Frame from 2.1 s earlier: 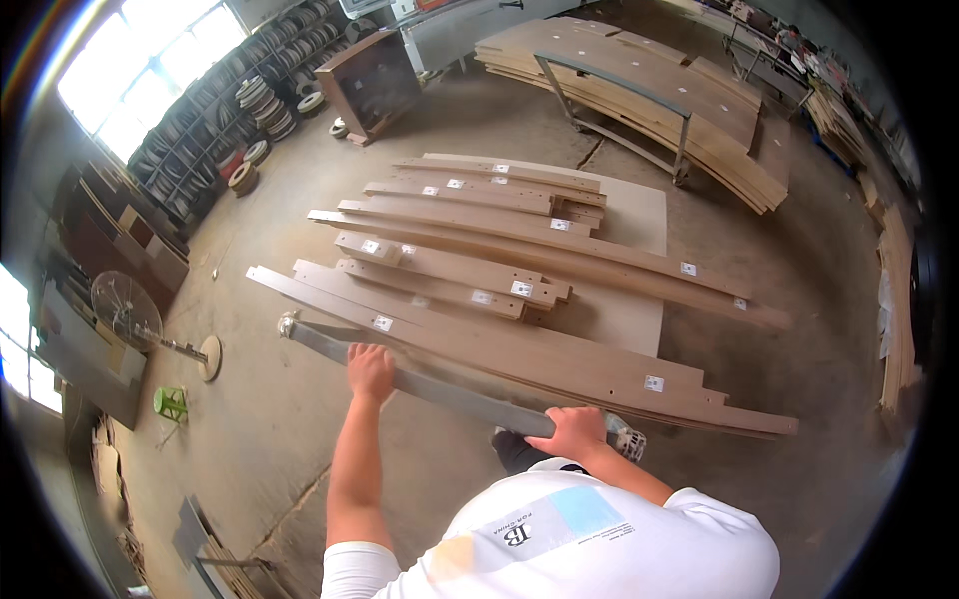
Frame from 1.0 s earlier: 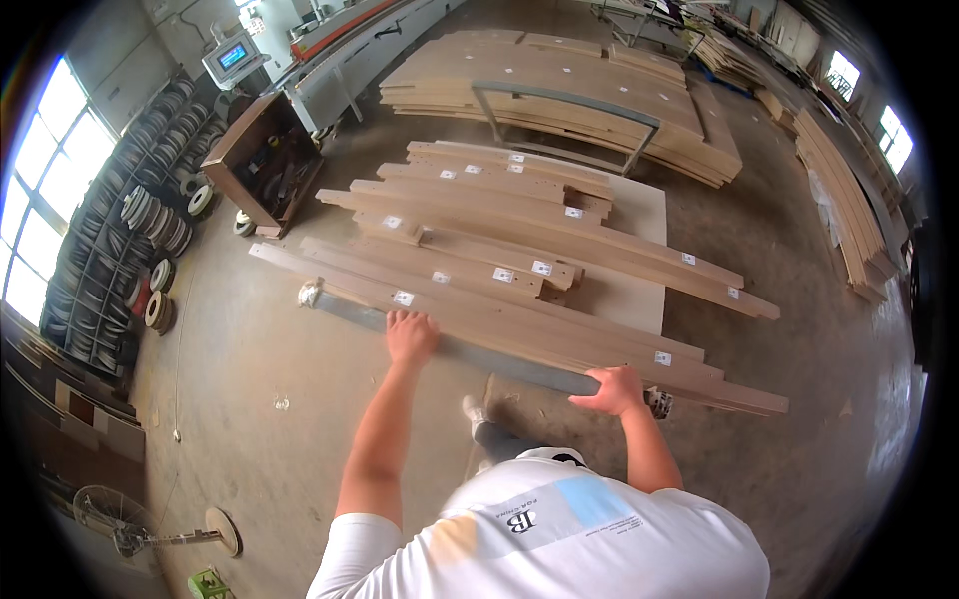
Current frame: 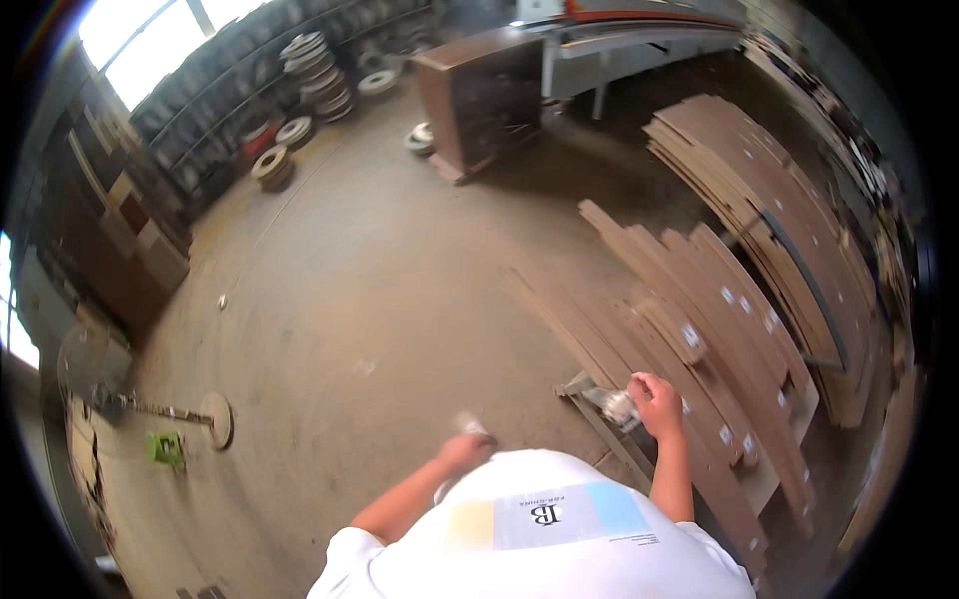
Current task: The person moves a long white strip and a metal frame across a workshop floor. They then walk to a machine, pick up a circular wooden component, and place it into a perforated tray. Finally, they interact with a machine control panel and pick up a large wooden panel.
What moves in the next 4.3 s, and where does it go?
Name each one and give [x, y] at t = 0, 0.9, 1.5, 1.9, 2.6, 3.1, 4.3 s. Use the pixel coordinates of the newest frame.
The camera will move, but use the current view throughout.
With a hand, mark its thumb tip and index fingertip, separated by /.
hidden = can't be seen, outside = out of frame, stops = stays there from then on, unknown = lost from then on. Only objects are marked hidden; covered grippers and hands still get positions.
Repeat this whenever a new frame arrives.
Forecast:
metal cart loaded with wooden strips: [692, 374] [652, 216] [652, 216] [652, 216] [652, 216] [652, 216] hidden
left hand: [489, 448]/[488, 442] [332, 346]/[335, 353] [308, 226]/[310, 231] [309, 150]/[310, 155] [321, 116]/[322, 120] [358, 54]/[359, 57] [432, 10]/[432, 11]
right hand: [631, 387]/[635, 376] [415, 238]/[422, 240] [412, 170]/[417, 177] [393, 153]/[396, 158] [380, 76]/[384, 84] [396, 47]/[396, 52] [453, 23]/[454, 26]

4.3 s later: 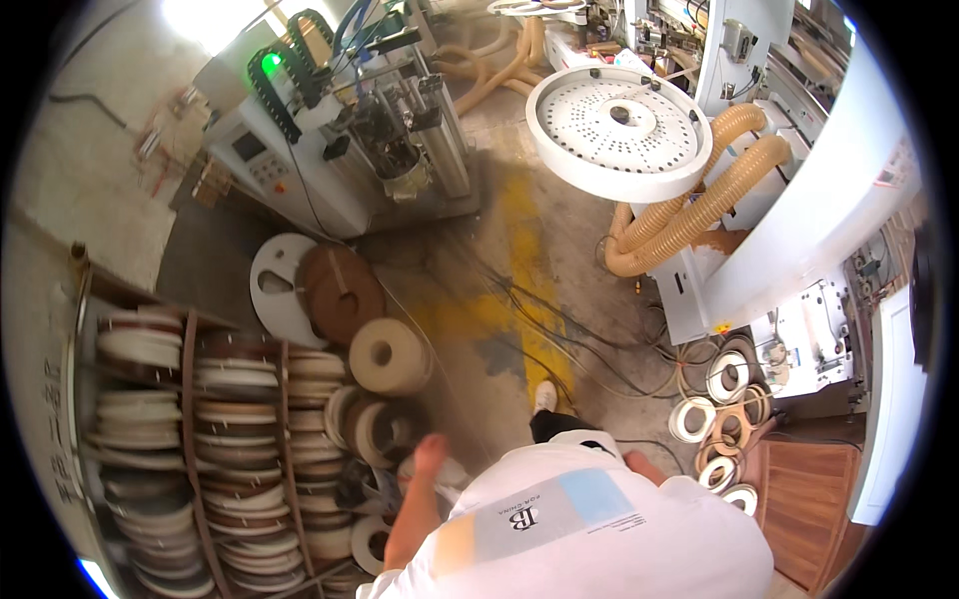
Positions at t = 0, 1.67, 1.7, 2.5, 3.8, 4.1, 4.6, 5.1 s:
white edge banding roll: [620, 115] [627, 123] [628, 124] [626, 129] [630, 100] [632, 120] [538, 264] [731, 334]
left hand: [443, 439]/[443, 438] [450, 185]/[452, 190] [452, 182]/[454, 187] [481, 151]/[481, 155] [486, 141]/[486, 145] [495, 143]/[495, 147] [519, 159]/[517, 164] [523, 160]/[521, 166]
right hand: [614, 462]/[615, 462] [607, 143]/[618, 139] [610, 146]/[618, 141] [605, 133]/[628, 139] [612, 109]/[625, 118] [623, 130]/[637, 141] [550, 271]/[539, 279] [717, 333]/[728, 367]

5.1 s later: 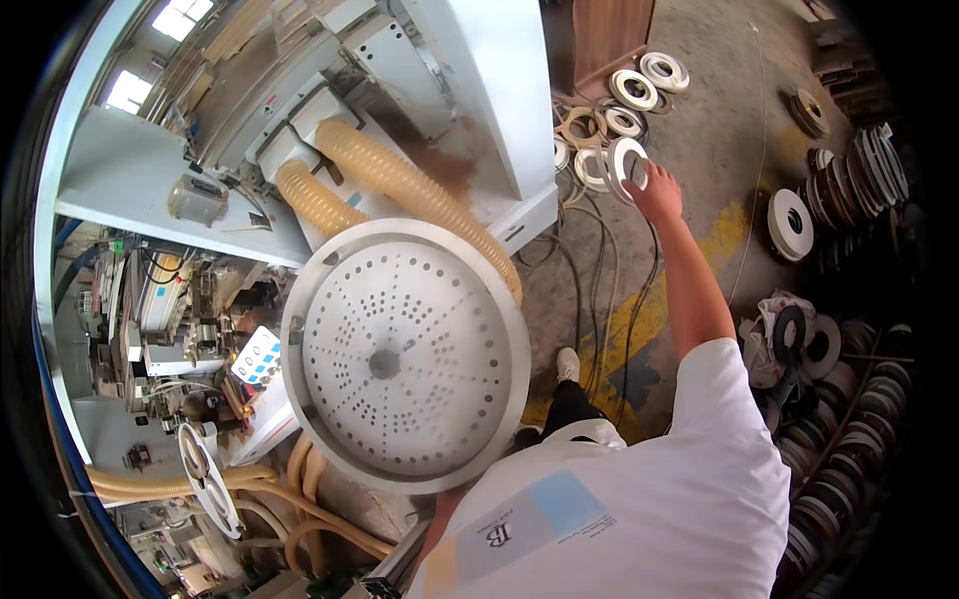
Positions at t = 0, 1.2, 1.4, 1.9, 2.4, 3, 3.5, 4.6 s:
brown wood-tone edge banding roll: [191, 452] [191, 452] [191, 452] [191, 452] [189, 455] [174, 451] [194, 403] [352, 386]
left hand: [472, 464]/[476, 463] [402, 519]/[408, 517] [392, 528]/[398, 527] [365, 525]/[367, 522] [313, 500]/[316, 497] [324, 510]/[326, 510] [319, 490]/[322, 492] [304, 447]/[306, 446]
right hand: [626, 185]/[646, 163] [341, 495]/[345, 492] [293, 477]/[297, 476] [230, 453]/[232, 451] [205, 463]/[193, 454] [182, 457]/[179, 445] [176, 425]/[192, 411] [350, 389]/[346, 377]

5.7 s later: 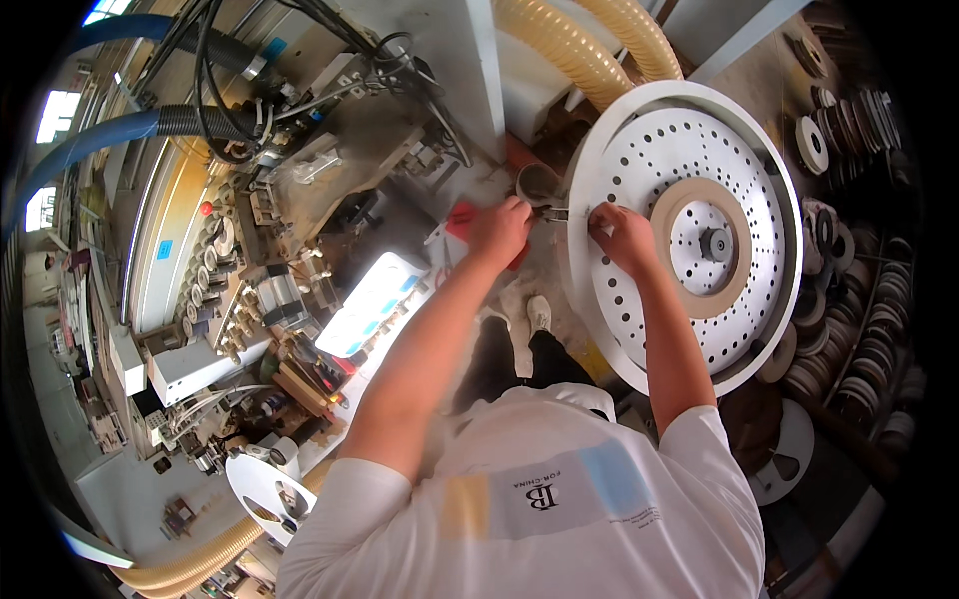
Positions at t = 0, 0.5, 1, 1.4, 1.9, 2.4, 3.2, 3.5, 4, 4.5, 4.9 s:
brown wood-tone edge banding roll: [700, 247] [663, 214] [629, 206] [593, 194] hidden hidden hidden hidden hidden hidden hidden
left hand: [528, 221]/[523, 216] [426, 205]/[419, 207] [284, 264]/[259, 246] [285, 264]/[264, 248] [285, 265]/[265, 248] [287, 264]/[264, 244] [277, 264]/[257, 251] [215, 217]/[204, 217] [225, 211]/[224, 213] [211, 210]/[217, 216] [221, 193]/[219, 192]
right hand: [595, 227]/[598, 220] [507, 202]/[498, 194] [426, 160]/[418, 161] [371, 143]/[369, 140] [388, 140]/[383, 134] [409, 138]/[411, 125] [399, 124]/[405, 111] [398, 140]/[397, 102] [402, 156]/[401, 104] [396, 163]/[397, 106] [397, 164]/[388, 108]

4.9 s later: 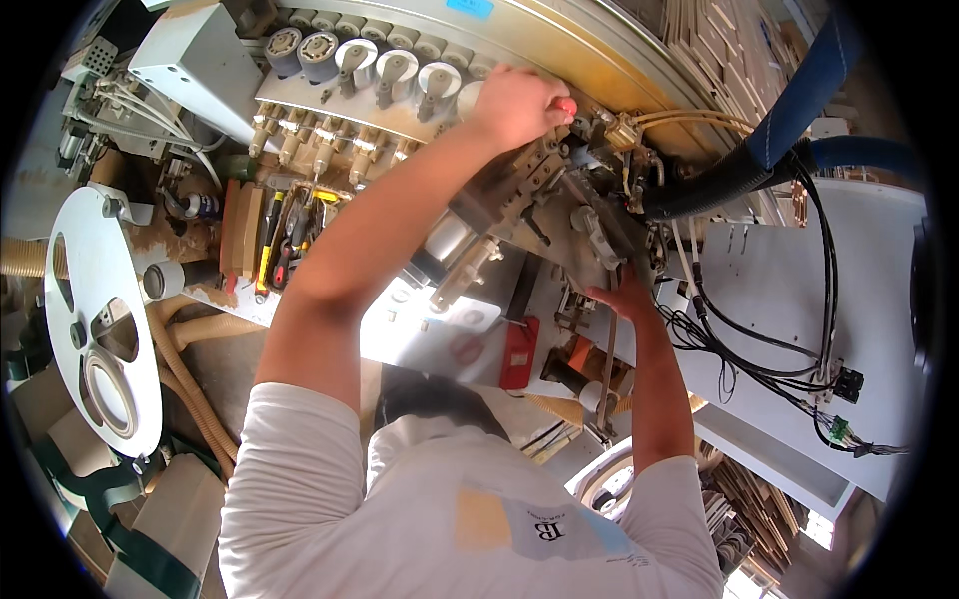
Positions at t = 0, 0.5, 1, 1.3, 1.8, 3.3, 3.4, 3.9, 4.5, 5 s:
left hand: [569, 118]/[561, 104] [522, 102]/[509, 84] [529, 156]/[543, 119] [495, 274]/[513, 231] [499, 274]/[515, 239] [496, 275]/[513, 245] [494, 276]/[511, 246] [478, 269]/[496, 245] [452, 482]/[460, 474] [499, 585]/[496, 581]
right hand: [589, 293]/[625, 254] [588, 293]/[624, 255] [593, 286]/[622, 259] [610, 280]/[617, 279] [630, 305]/[636, 304] [632, 282]/[636, 283] [630, 280]/[636, 282] [569, 341]/[588, 322] [436, 531]/[433, 525] [458, 553]/[455, 547]

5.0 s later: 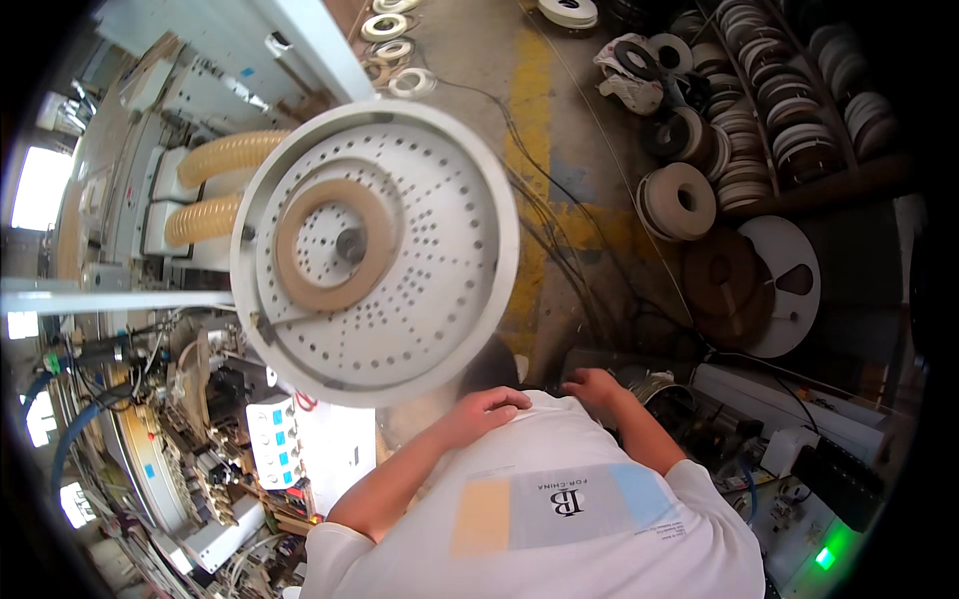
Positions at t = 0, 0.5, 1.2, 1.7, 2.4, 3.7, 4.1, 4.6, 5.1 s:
left hand: [514, 414]/[525, 405] [632, 206]/[626, 203] [508, 132]/[503, 136] [501, 91]/[496, 97] outside outside outside outside outside
right hand: [566, 388]/[572, 381] [680, 301]/[680, 303] [661, 110]/[662, 116] [616, 18]/[615, 21] outside outside outside outside [246, 1]/[246, 3]

